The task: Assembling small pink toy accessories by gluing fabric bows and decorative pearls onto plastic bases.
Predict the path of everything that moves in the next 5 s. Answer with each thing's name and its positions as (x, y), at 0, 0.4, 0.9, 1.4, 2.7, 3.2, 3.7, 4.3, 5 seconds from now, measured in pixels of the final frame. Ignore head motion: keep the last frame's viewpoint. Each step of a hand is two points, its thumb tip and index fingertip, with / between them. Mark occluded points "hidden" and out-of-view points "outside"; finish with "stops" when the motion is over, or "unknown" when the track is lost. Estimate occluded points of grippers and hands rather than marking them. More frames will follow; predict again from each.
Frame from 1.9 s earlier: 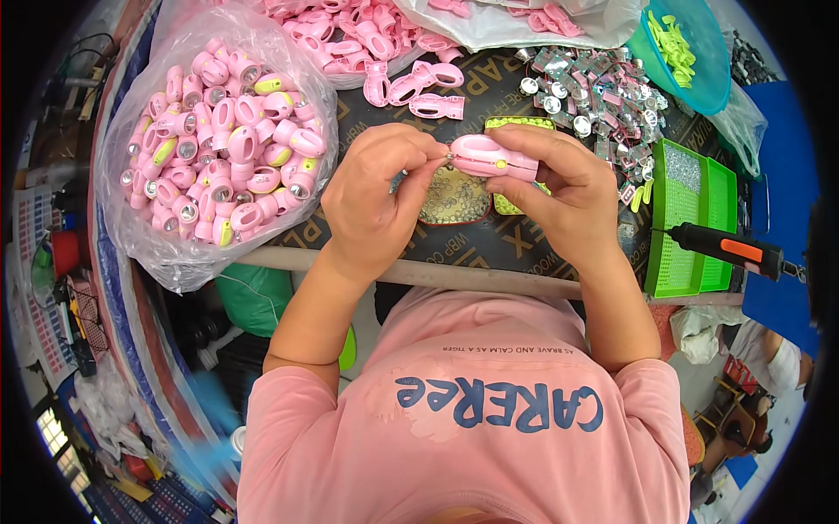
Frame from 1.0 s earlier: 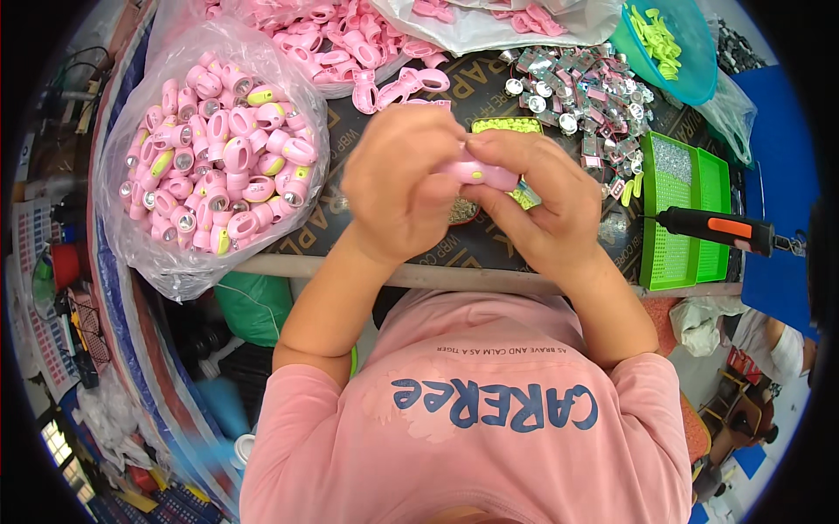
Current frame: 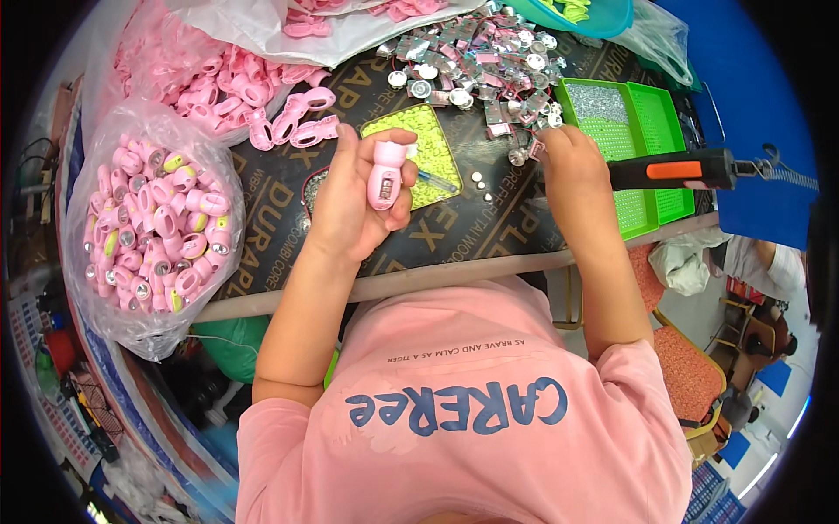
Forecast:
pink toy flashlight body: (385, 176) (425, 166) (456, 173) (453, 179) (512, 211) (545, 213) (543, 216) stops
yellow battery cover: (543, 162) (541, 169) (465, 199) (458, 198) (534, 205) (561, 206) stops
black and orange electric screwdriver: (666, 170) (666, 170) (666, 170) (666, 170) (699, 176) (701, 156) (696, 161) (692, 200) (689, 201)
left hand: (339, 125)/(411, 139) (397, 124)/(438, 141) (441, 137)/(466, 157) (438, 138)/(468, 158) (502, 222)/(505, 180) (526, 229)/(553, 205) (525, 229)/(549, 202) (526, 229)/(543, 200) (524, 228)/(538, 199)
right hand: (554, 150)/(550, 146) (557, 175)/(550, 164) (476, 187)/(470, 185) (471, 188)/(469, 170) (671, 174)/(652, 145) (658, 130)/(673, 134) (649, 135)/(667, 135) (630, 185)/(647, 182) (627, 185)/(651, 179)

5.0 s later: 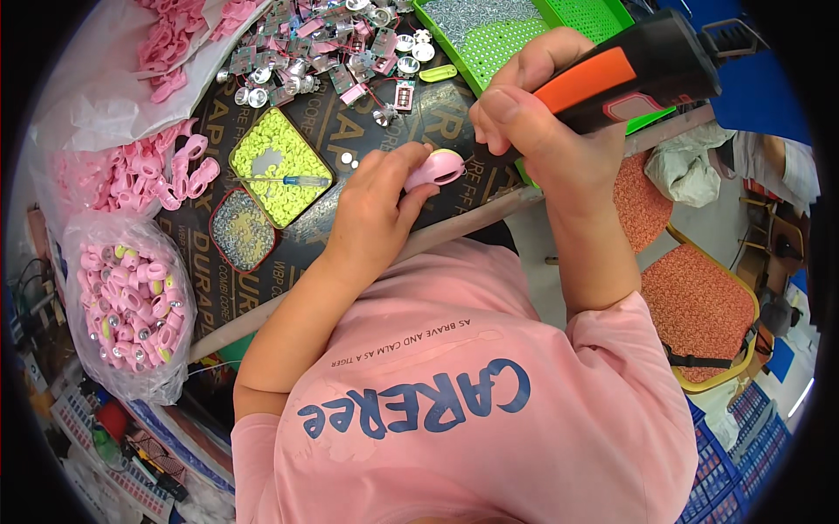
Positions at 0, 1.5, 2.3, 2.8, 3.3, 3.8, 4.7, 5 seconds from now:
pink toy flashlight body: (434, 170) (431, 166) (436, 169) (444, 170) (440, 193) (439, 194) (444, 196) (457, 193)
yellow battery cover: (446, 153) (438, 149) (440, 152) (449, 158) (451, 187) (450, 188) (451, 189) (462, 188)
black and orange electric screwdriver: (596, 89) (635, 118) (595, 138) (753, 69) outside outside hidden (664, 17)
left hand: (428, 192)/(426, 155) (427, 187)/(414, 157) (428, 189)/(422, 166) (429, 188)/(442, 158) (432, 210)/(460, 188) (432, 218)/(457, 192) (435, 221)/(463, 194) (441, 215)/(467, 196)
right hand: (495, 100)/(534, 76) (550, 90)/(568, 84) (468, 136)/(511, 120) outside/(707, 15) outside outside outside (686, 3)/(672, 17)

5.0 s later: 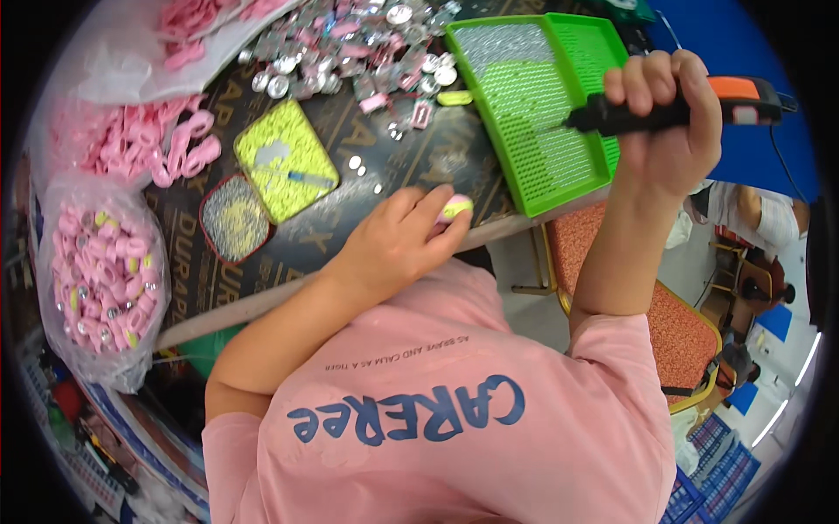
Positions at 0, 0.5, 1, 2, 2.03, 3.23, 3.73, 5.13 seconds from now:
pink toy flashlight body: (452, 211) (452, 207) (452, 207) (330, 179) (320, 182) (133, 264) (120, 272) hidden
yellow battery cover: (458, 207) (458, 202) (457, 201) (342, 169) (332, 171) hidden (130, 270) hidden
black and orange electric screwdriver: (682, 107) (523, 164) (514, 178) (535, 80) (535, 105) stops
pink plastic half shell: (201, 156) (201, 156) (201, 156) (201, 156) (201, 156) (201, 156) (201, 156) (189, 199)
left hand: (434, 230)/(463, 215) (436, 227)/(463, 213) (441, 237)/(460, 213) (336, 203)/(314, 152) (325, 204)/(295, 149) (116, 268)/(113, 227) (101, 278)/(109, 249) (174, 196)/(179, 176)
right hand: (690, 73)/(676, 83) (496, 143)/(528, 123) (474, 170)/(520, 138) (495, 125)/(514, 90) (499, 134)/(517, 99) (234, 224)/(226, 221) (266, 218)/(255, 215) (228, 195)/(212, 167)

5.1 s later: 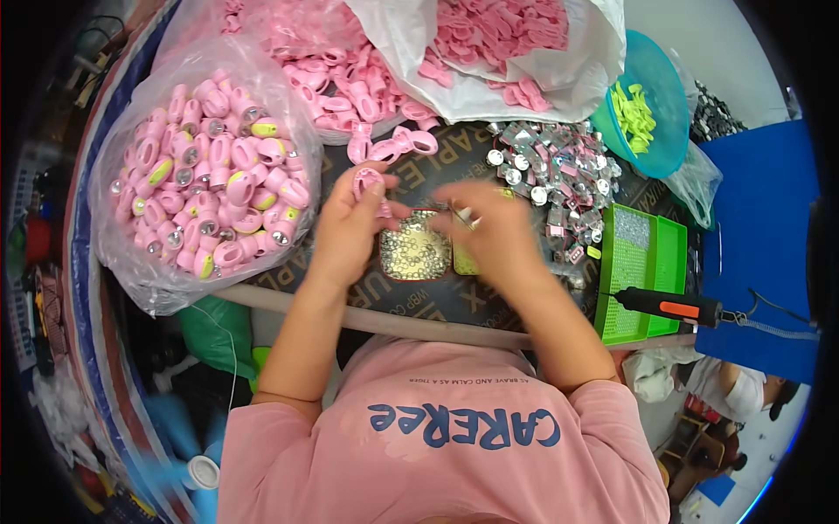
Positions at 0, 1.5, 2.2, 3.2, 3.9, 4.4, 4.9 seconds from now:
pink plastic half shell: (372, 191) (467, 239) (450, 243) (453, 247) (456, 242) (424, 246) (423, 239)
wired LED and battery module: (463, 216) (494, 211) (477, 244) (460, 247) (460, 243) (441, 235) (450, 225)
left hand: (378, 182)/(383, 167) (468, 262)/(478, 228) (445, 247)/(447, 216) (441, 240)/(433, 234) (437, 229)/(430, 220) (425, 221)/(435, 206) (445, 243)/(439, 234)
right hand: (438, 225)/(442, 194) (492, 225)/(489, 196) (482, 255)/(478, 230) (467, 257)/(464, 236) (457, 262)/(467, 229) (474, 217)/(467, 218) (474, 228)/(464, 219)

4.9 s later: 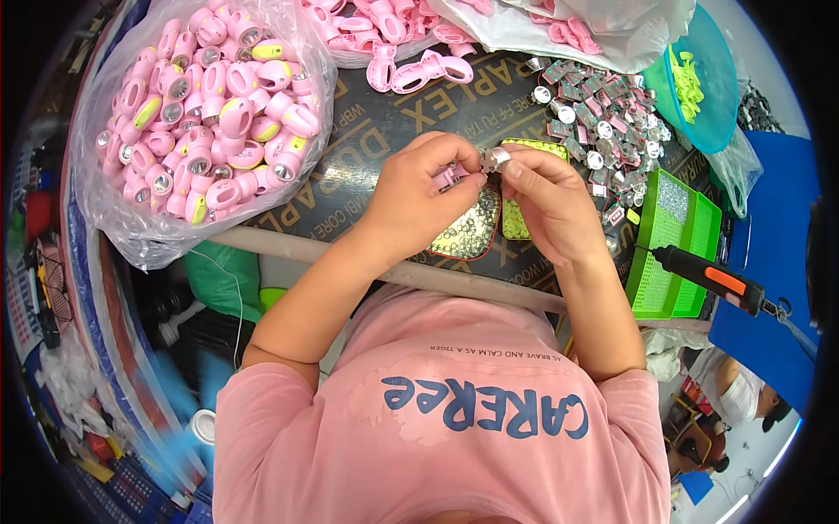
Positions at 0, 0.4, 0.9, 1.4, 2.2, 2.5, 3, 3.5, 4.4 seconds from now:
wired LED and battery module: (482, 162) (482, 165) (468, 166) (466, 165) (456, 159) (461, 158) (461, 164) (459, 168) hidden
left hand: (475, 182)/(469, 172) (465, 178)/(460, 169) (458, 182)/(461, 146) (459, 183)/(464, 143) (458, 183)/(458, 136) (459, 183)/(463, 138) (464, 186)/(466, 143) (455, 186)/(461, 148) (411, 90)/(425, 59)
right hand: (511, 169)/(499, 157) (502, 176)/(502, 163) (482, 183)/(488, 167) (482, 173)/(489, 162) (475, 162)/(482, 154) (482, 164)/(487, 153) (483, 173)/(486, 159) (476, 175)/(481, 167) (558, 77)/(545, 66)

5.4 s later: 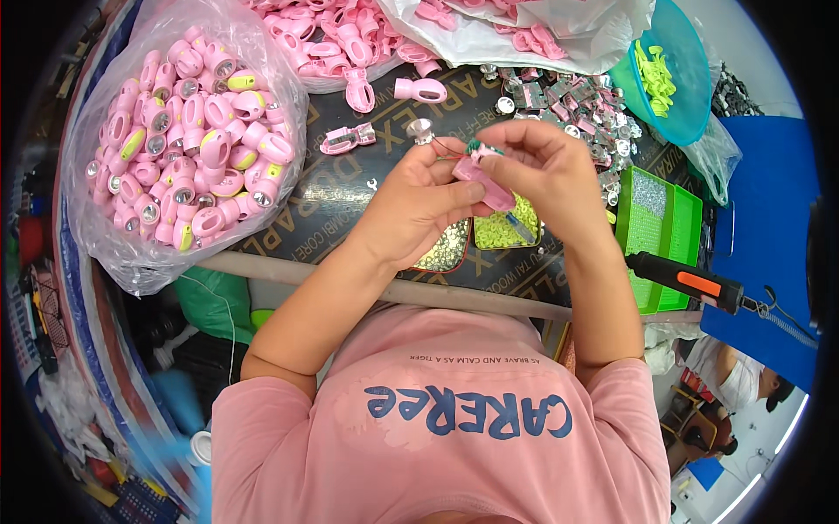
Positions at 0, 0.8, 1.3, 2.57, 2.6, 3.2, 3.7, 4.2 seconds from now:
pink plastic half shell: (484, 185) (464, 184) (475, 184) (424, 185) (425, 186) (427, 183) (428, 178) (392, 166)
wired LED and battery module: (481, 153) (473, 180) (480, 183) (452, 183) (454, 182) (447, 178) (432, 177) (396, 164)
left hand: (476, 184)/(473, 150) (457, 183)/(451, 156) (450, 179)/(442, 160) (441, 197)/(444, 168) (442, 197)/(444, 172) (439, 192)/(429, 182) (437, 192)/(435, 152) (384, 172)/(399, 147)
right hand: (486, 160)/(484, 139) (486, 191)/(478, 170) (478, 203)/(482, 171) (470, 188)/(466, 185) (468, 191)/(463, 191) (461, 184)/(467, 181) (448, 181)/(463, 181) (529, 91)/(540, 84)

